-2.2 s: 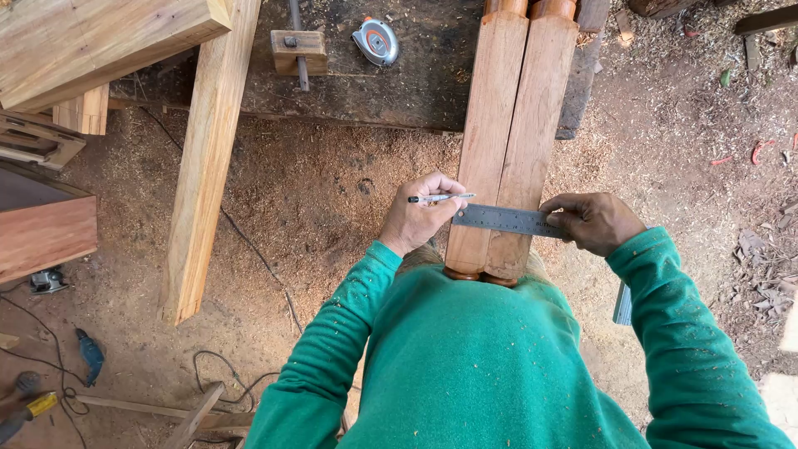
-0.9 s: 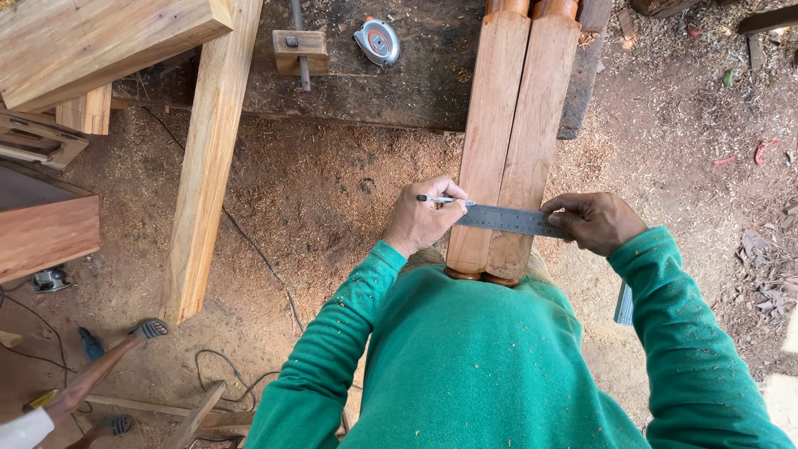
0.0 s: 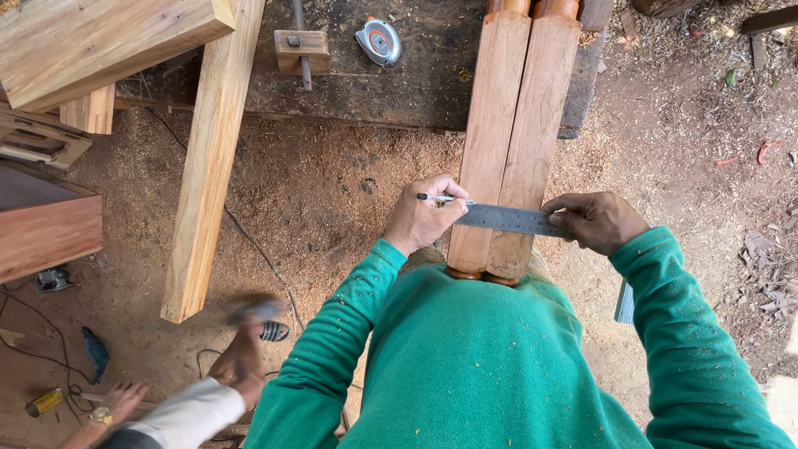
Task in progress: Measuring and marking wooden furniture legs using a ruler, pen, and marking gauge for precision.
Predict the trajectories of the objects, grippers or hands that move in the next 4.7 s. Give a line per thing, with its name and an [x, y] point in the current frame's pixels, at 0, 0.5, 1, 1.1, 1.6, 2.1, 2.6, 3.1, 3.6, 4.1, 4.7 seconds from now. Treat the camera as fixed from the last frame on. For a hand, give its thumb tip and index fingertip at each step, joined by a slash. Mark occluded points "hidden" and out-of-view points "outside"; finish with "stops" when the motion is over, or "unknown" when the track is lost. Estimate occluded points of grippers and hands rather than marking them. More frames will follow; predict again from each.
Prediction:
ballpoint pen with black end: [445, 198] [444, 197] [430, 188] [430, 188] [442, 195] [444, 196] [443, 196] [445, 196] [446, 197] [447, 197] [451, 202]
left hand: [460, 206]/[464, 200] [458, 204]/[464, 199] [449, 191]/[456, 184] [448, 192]/[456, 185] [457, 203]/[464, 197] stops

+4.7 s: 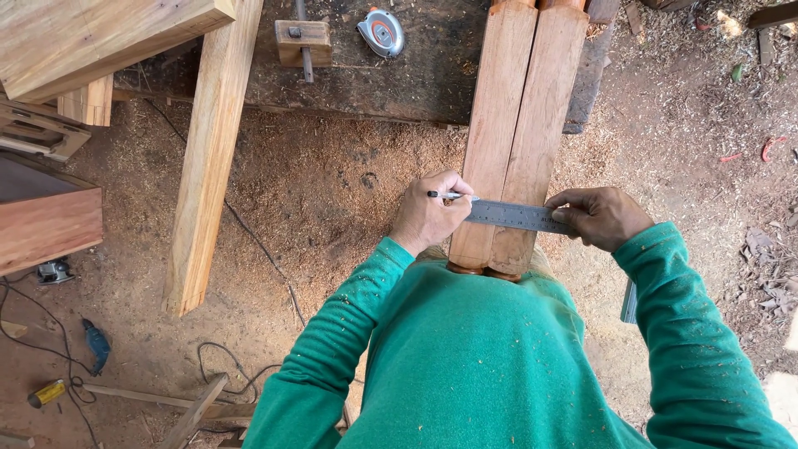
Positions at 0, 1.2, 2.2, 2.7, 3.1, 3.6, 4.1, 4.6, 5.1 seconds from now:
ballpoint pen with black end: [453, 196] [456, 212] [453, 240] [457, 237] stops
left hand: [463, 201]/[468, 197] [470, 202]/[469, 204] [460, 232]/[467, 200] stops
right hand: [560, 214]/[549, 212] [562, 223]/[552, 218] [571, 217]/[555, 207] [575, 218]/[557, 208] stops

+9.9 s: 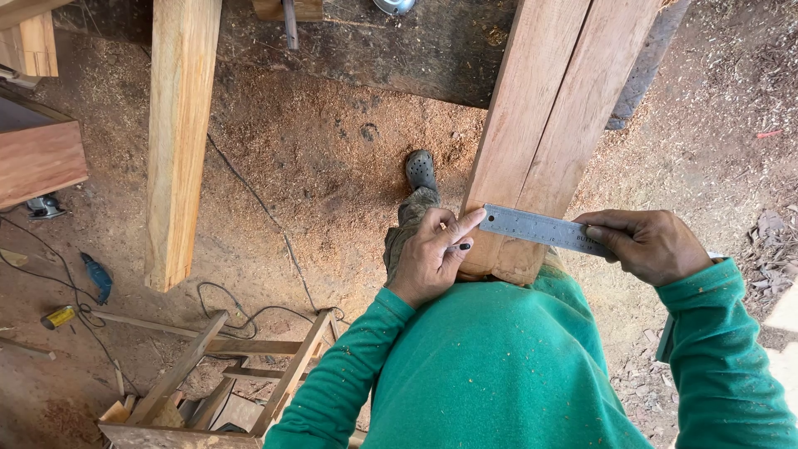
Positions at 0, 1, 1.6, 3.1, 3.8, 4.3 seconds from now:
left hand: [466, 242]/[481, 214] [464, 237]/[474, 212] [473, 249]/[471, 220] [478, 263]/[476, 222] [474, 243]/[476, 225] [475, 242]/[477, 224]

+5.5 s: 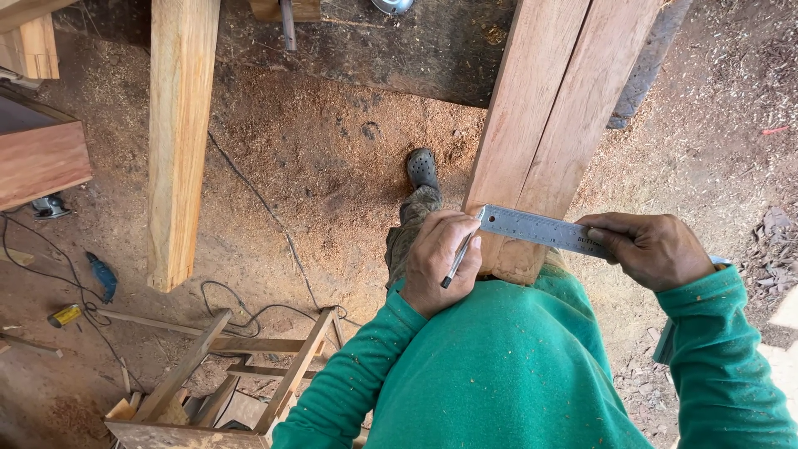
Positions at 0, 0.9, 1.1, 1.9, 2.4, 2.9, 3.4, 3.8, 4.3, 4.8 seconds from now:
ballpoint pen with black end: [464, 247] [464, 206] stops
left hand: [476, 242]/[477, 224] [484, 209]/[481, 211] stops

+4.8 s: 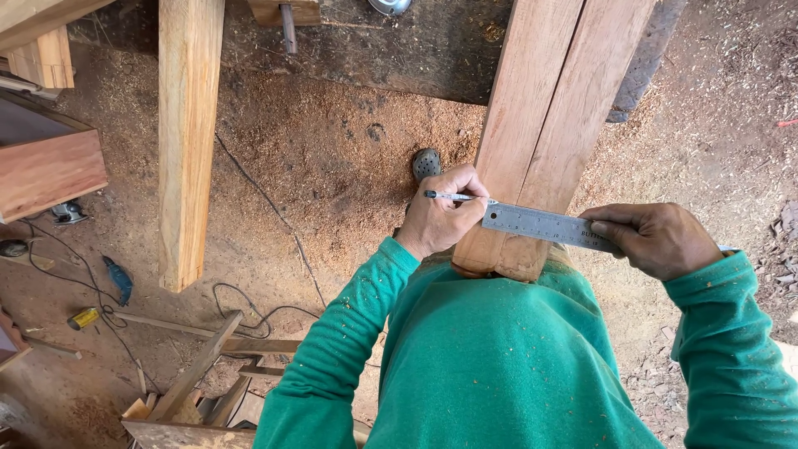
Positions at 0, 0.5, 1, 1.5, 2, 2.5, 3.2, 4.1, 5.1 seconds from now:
ballpoint pen with black end: [459, 197] [459, 197] [460, 197] [460, 196] [461, 194] [455, 242] [461, 252] stops
left hand: [481, 201]/[476, 206] [482, 201]/[478, 205] [482, 201]/[478, 206] [481, 201]/[477, 205] [481, 198]/[477, 204] [476, 234]/[485, 225] [481, 248]/[487, 233] stops

